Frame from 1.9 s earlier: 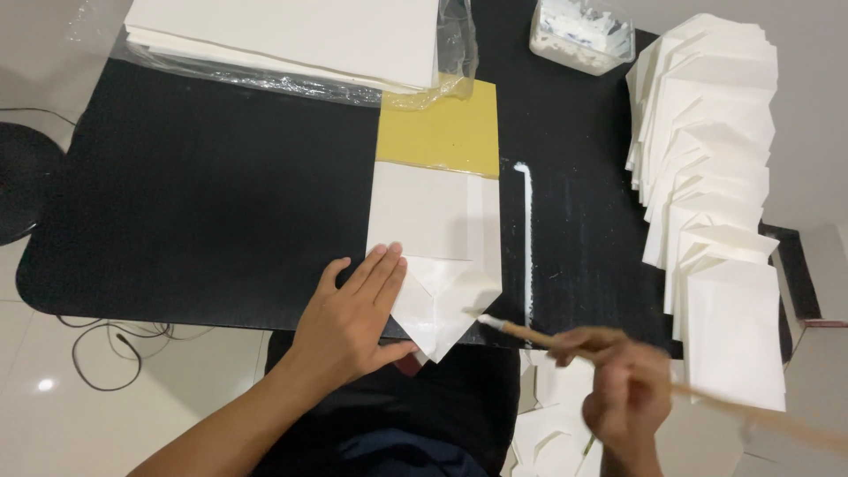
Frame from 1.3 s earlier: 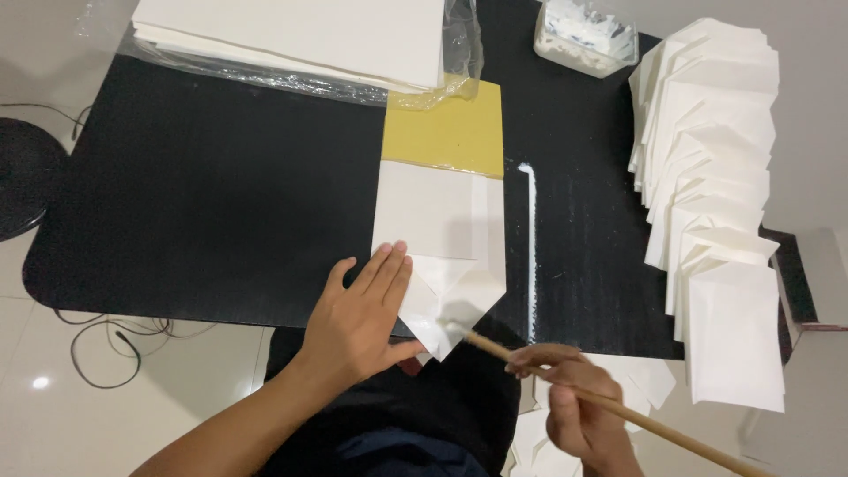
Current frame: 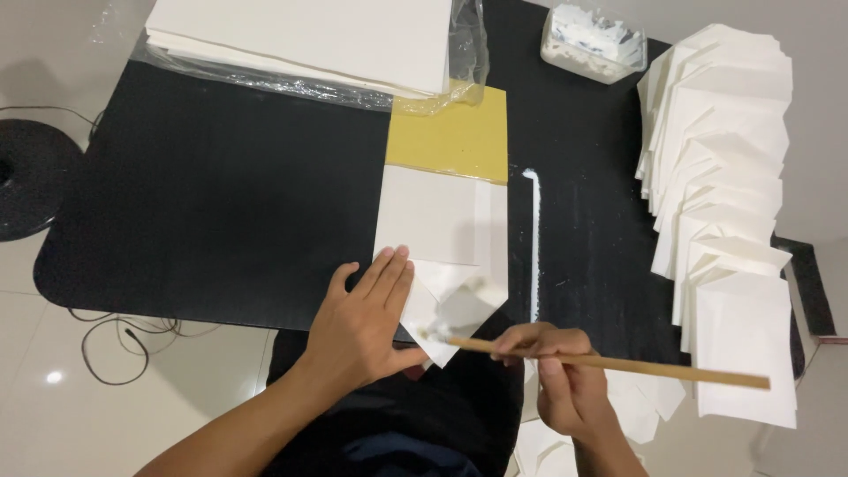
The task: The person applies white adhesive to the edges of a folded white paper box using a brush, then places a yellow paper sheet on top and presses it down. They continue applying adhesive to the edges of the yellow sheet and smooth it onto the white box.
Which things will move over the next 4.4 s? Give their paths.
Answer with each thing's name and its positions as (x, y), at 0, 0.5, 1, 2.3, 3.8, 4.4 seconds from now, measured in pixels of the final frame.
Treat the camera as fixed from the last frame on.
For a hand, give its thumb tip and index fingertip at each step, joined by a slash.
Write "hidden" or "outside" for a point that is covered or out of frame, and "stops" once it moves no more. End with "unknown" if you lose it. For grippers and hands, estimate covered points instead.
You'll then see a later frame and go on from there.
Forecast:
wooden glue brush: (599, 360) (591, 324) (609, 317) (621, 345) (660, 61) (645, 74)
left hand: (431, 351)/(410, 268) (427, 351)/(412, 267) (424, 347)/(412, 268) (434, 351)/(408, 272) (454, 301)/(452, 289) (427, 331)/(449, 308)
right hand: (542, 358)/(535, 356) (554, 326)/(539, 328) (581, 321)/(569, 326) (603, 348)/(591, 354) (650, 55)/(654, 51) (517, 126)/(539, 102)

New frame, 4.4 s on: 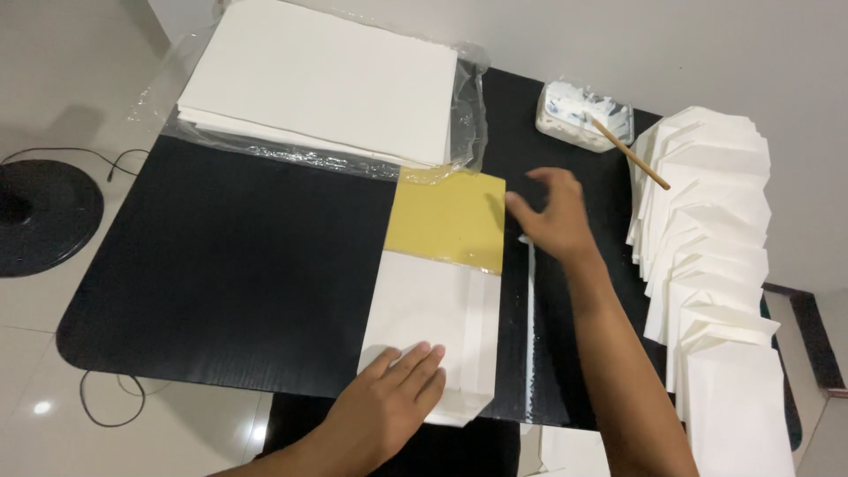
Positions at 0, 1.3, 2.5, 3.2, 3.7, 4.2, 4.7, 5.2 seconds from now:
white paper envelope: (432, 334) (304, 420) (346, 388) (352, 363) (245, 396) (408, 419) (712, 435) (712, 394)
yellow cardboard template: (447, 225) (362, 352) (465, 361) (495, 339) (463, 315) (433, 293) stops
left hand: (420, 400)/(443, 377) (302, 443)/(303, 450) (335, 407)/(338, 416) (292, 394)/(291, 409) (122, 408)/(122, 410) (365, 383)/(356, 388) (593, 433)/(611, 390) (507, 383)/(509, 373)
right hand: (509, 198)/(530, 176) (375, 400)/(379, 329) (558, 325)/(573, 356) (610, 306)/(610, 330) (489, 220)/(508, 231) (550, 270)/(495, 256) (816, 456)/(842, 430) (753, 390)/(750, 372)

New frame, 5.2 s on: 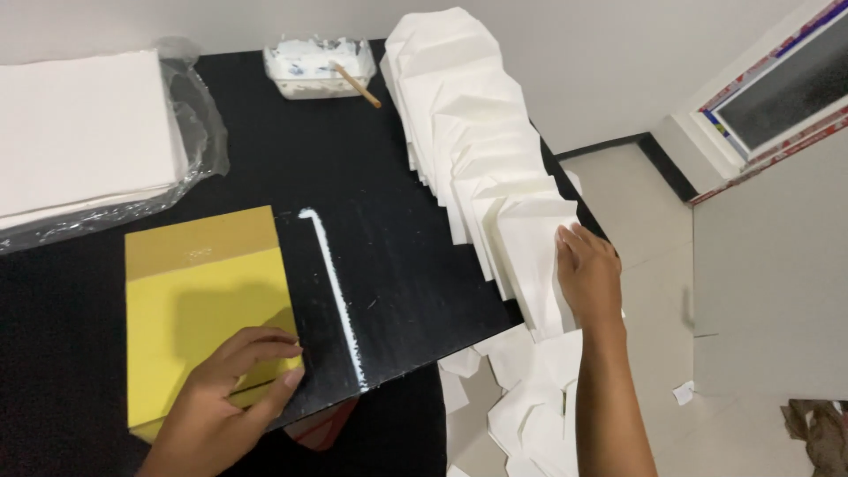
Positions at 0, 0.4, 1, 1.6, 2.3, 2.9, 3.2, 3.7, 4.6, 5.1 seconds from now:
white paper envelope: (539, 265) (533, 257) (484, 273) stops
yellow cardboard template: (209, 315) (209, 315) (217, 329) (194, 383) (212, 298) (202, 282) stops
white paper sheet: (66, 133) (66, 133) (66, 133) (66, 133) (66, 133) (66, 133) (66, 133) (66, 133) (66, 133) (14, 129)
left hand: (296, 371)/(302, 359) (203, 382)/(210, 361) (200, 411)/(149, 357) (194, 386)/(148, 314) (221, 298)/(181, 237) (214, 287)/(179, 225) (216, 283)/(180, 221) (215, 283)/(178, 221) (94, 203)/(77, 173) (33, 198)/(33, 207)
right hand: (562, 244)/(559, 230) (563, 242)/(574, 225) (331, 356)/(337, 310) (197, 350)/(215, 283) (243, 362)/(267, 306) (240, 351)/(247, 311) (241, 345)/(247, 308) (244, 343)/(255, 305) (244, 340)/(263, 300) (246, 339)/(265, 300)

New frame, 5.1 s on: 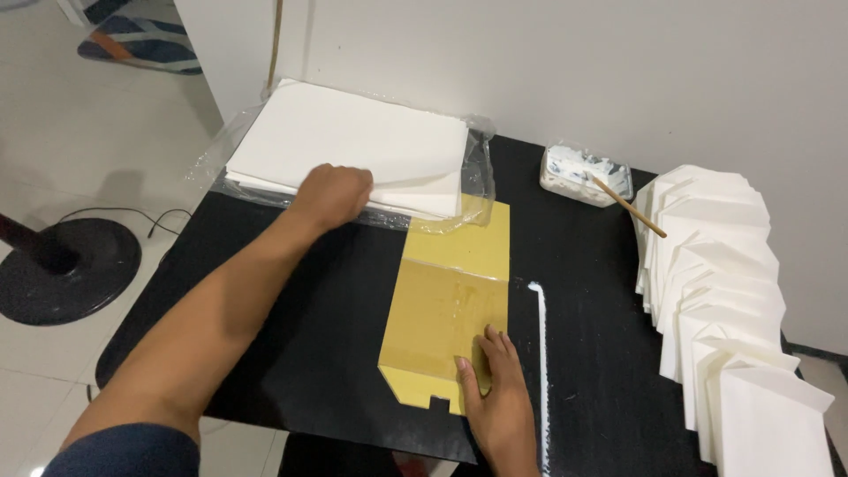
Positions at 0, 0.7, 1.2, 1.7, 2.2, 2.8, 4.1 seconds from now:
white paper sheet: (355, 136) (278, 334) (285, 345) (346, 367) (380, 347) (389, 349) (389, 349)
left hand: (363, 188)/(357, 193) (263, 365)/(261, 311) (280, 391)/(301, 332) (336, 395)/(343, 325) (378, 410)/(374, 312) (390, 413)/(381, 314) (392, 415)/(381, 318)
right hand: (461, 363)/(480, 337) (457, 394)/(458, 362) (493, 349)/(491, 330) (459, 404)/(453, 387) (475, 393)/(471, 383) (479, 391)/(478, 364) (471, 394)/(471, 381)

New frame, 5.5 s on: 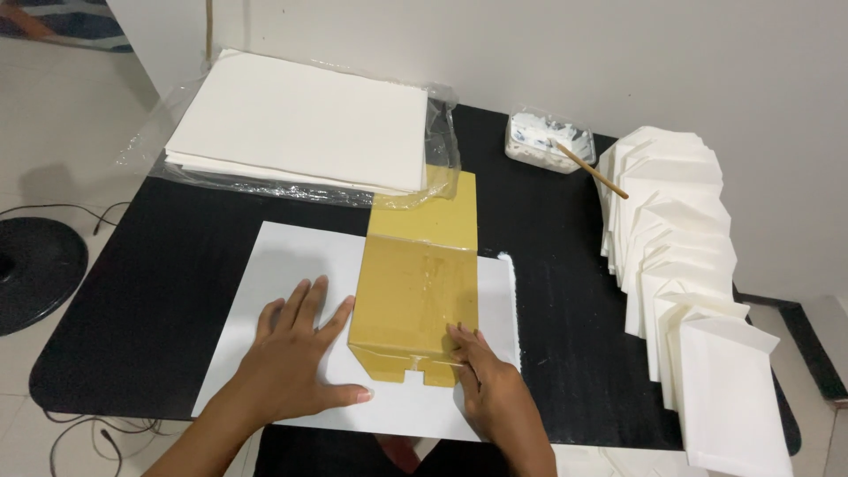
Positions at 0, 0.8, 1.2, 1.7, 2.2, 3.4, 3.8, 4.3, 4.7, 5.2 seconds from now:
yellow cardboard template: (419, 276) (420, 278) (428, 222) stops
white paper sheet: (360, 331) (359, 329) (359, 329) (359, 329) (352, 334) (413, 337) stops
left hand: (368, 397)/(350, 299) (371, 396)/(351, 299) (372, 395)/(352, 298) (318, 437)/(282, 293) (227, 307)/(197, 258) (393, 361)/(396, 259) (398, 368)/(396, 261) (364, 472)/(365, 370) (352, 374)/(364, 321) (366, 355)/(378, 275)
right hand: (459, 364)/(452, 329) (459, 371)/(454, 333) (439, 386)/(451, 332) (431, 392)/(450, 363) (439, 366)/(451, 365) (467, 357)/(484, 302) (441, 375)/(450, 328) stops

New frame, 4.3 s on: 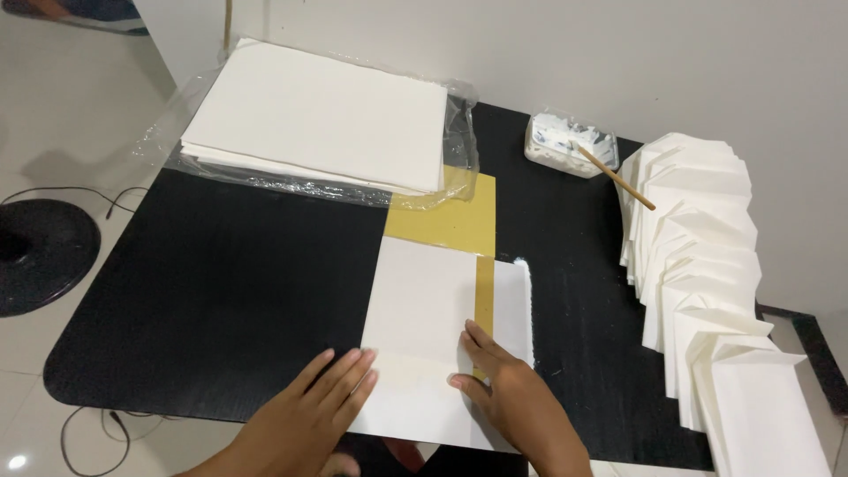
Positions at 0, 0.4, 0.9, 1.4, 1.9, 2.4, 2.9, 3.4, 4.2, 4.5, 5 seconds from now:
left hand: (370, 476)/(374, 373) (361, 377)/(375, 323) (376, 358)/(390, 276) (374, 398)/(395, 338) (414, 377)/(455, 280) (414, 376)/(452, 274) (414, 376)/(451, 274) (414, 376)/(451, 275) (429, 359)/(454, 276) (462, 346)/(477, 292) (484, 356)/(474, 294)
right hand: (453, 383)/(463, 335) (453, 380)/(462, 337) (452, 382)/(462, 335) (453, 382)/(463, 339) (505, 422)/(530, 439) (494, 443)/(528, 474) (506, 424)/(544, 410) (516, 341)/(546, 328) (469, 325)/(478, 298) (469, 315)/(475, 298) (484, 364)/(484, 324)

